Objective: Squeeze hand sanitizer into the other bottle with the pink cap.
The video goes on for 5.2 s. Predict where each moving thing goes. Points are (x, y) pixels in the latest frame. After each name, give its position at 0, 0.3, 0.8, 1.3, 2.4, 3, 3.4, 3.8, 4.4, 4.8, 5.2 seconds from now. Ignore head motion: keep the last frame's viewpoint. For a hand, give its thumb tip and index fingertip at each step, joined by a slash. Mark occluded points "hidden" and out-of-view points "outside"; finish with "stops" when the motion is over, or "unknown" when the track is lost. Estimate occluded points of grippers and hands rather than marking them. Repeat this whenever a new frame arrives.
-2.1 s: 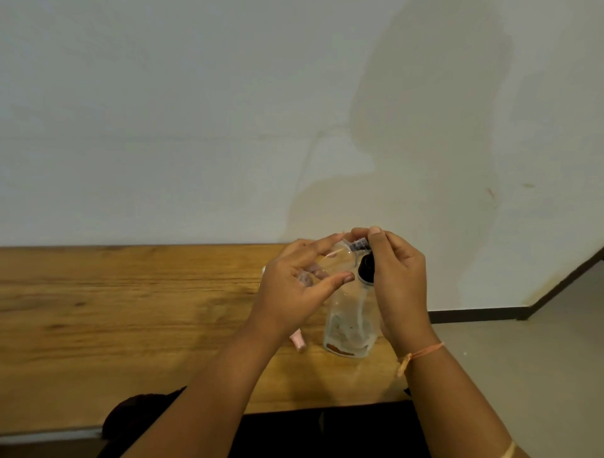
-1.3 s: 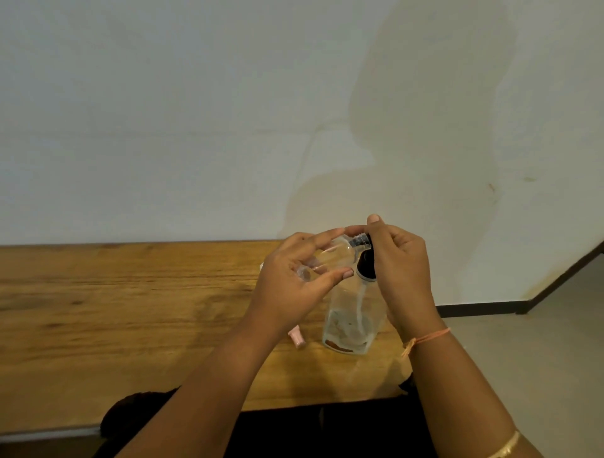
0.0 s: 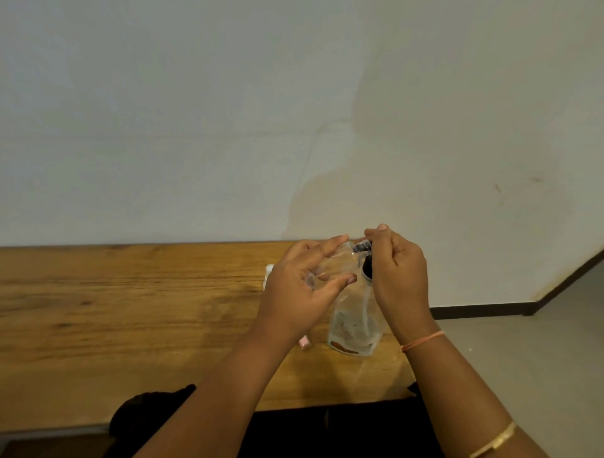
left hand: (356, 278)/(347, 229) (356, 276)/(348, 226) (359, 279)/(349, 229) (360, 281)/(354, 232) (353, 271)/(332, 211) (353, 272)/(345, 234) (354, 272)/(345, 231) (358, 269)/(347, 228) (360, 271)/(348, 230) (359, 271)/(348, 235) (359, 273)/(349, 237)
right hand: (383, 223)/(361, 248) (386, 217)/(359, 223) (387, 224)/(354, 238) (385, 225)/(361, 259) (384, 244)/(375, 230) (380, 250)/(374, 235) (384, 245)/(372, 228) (386, 246)/(372, 230) (390, 245)/(375, 227) (387, 248)/(373, 232) (385, 249)/(374, 235)

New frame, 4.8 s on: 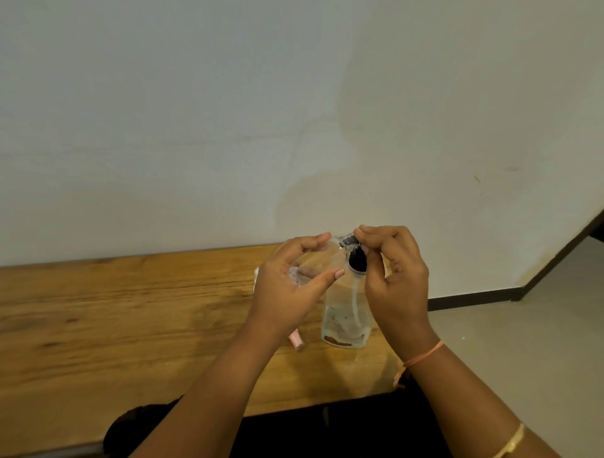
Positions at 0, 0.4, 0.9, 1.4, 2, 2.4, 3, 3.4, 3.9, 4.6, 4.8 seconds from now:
left hand: (344, 269)/(331, 235) (344, 271)/(332, 236) (346, 270)/(333, 232) (343, 272)/(330, 233) (344, 271)/(331, 233) (350, 271)/(336, 233) (342, 273)/(331, 241) (349, 273)/(335, 237) (348, 278)/(329, 256) (348, 270)/(327, 246) (350, 268)/(328, 241)

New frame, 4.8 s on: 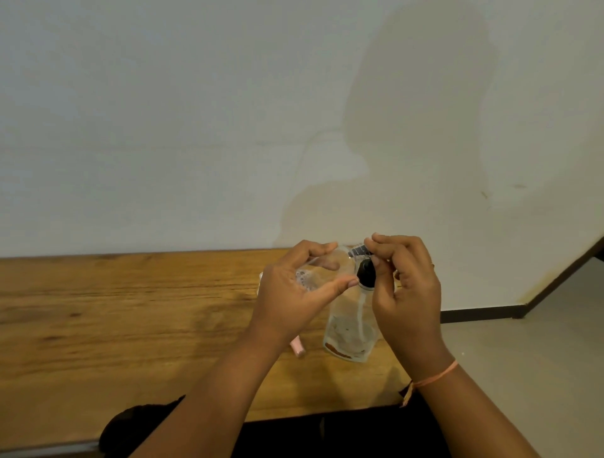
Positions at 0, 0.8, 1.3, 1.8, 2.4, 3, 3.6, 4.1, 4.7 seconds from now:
left hand: (358, 278)/(337, 250) (358, 282)/(337, 262) (360, 282)/(337, 260) (360, 281)/(337, 257) (359, 281)/(335, 262) (359, 280)/(336, 258) stops

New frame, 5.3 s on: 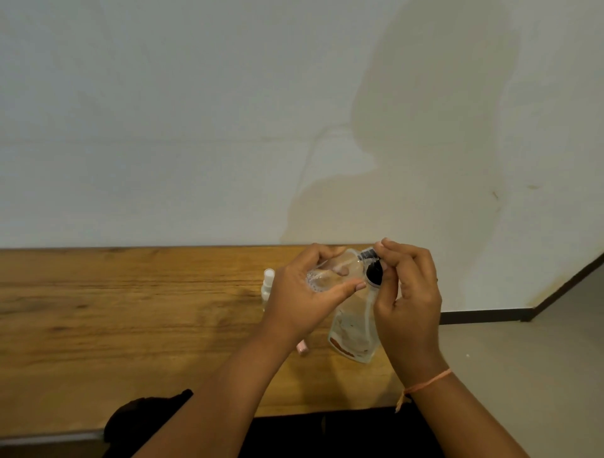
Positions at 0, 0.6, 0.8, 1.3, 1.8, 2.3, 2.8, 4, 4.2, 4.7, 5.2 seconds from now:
left hand: (367, 282)/(345, 259) (364, 286)/(344, 262) (367, 284)/(346, 256) (366, 282)/(350, 247) stops

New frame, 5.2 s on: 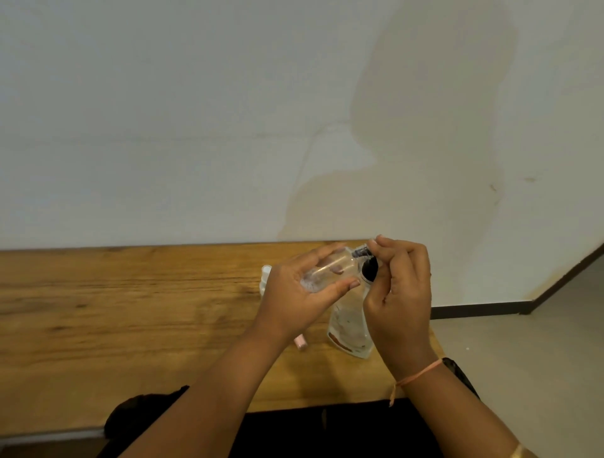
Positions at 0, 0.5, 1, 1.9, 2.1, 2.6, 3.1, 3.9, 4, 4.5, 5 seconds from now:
large clear sanitizer bottle with black pump: (356, 314) (354, 313) (354, 314) (356, 316) (355, 314) (354, 315) (355, 316) (354, 319) (358, 320) (369, 311) (364, 312)
right hand: (387, 259)/(372, 242) (388, 255)/(372, 237) (386, 254)/(373, 235) (390, 257)/(374, 237) (387, 256)/(372, 237) (387, 255)/(372, 237) (390, 255)/(372, 235) (383, 260)/(366, 241) (384, 248)/(370, 237) (372, 203)/(353, 216) (386, 215)/(356, 241)

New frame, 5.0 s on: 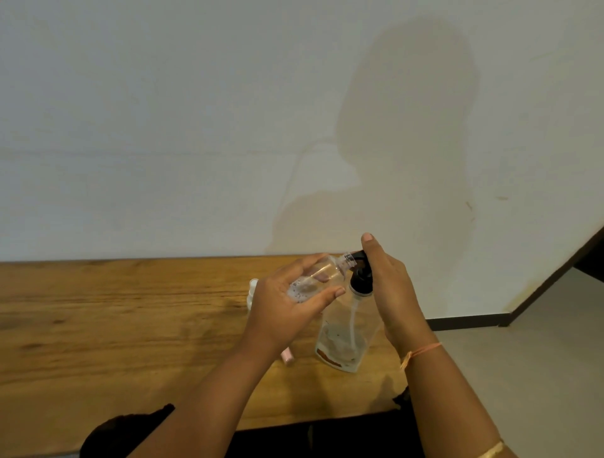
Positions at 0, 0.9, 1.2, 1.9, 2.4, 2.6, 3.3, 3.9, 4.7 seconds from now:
right hand: (369, 230)/(342, 255) (362, 241)/(338, 261) (363, 238)/(337, 266) (362, 240)/(336, 264) (364, 237)/(336, 260) (364, 240)/(338, 261) (361, 242)/(339, 259) (359, 241)/(342, 256) (359, 239)/(336, 261)

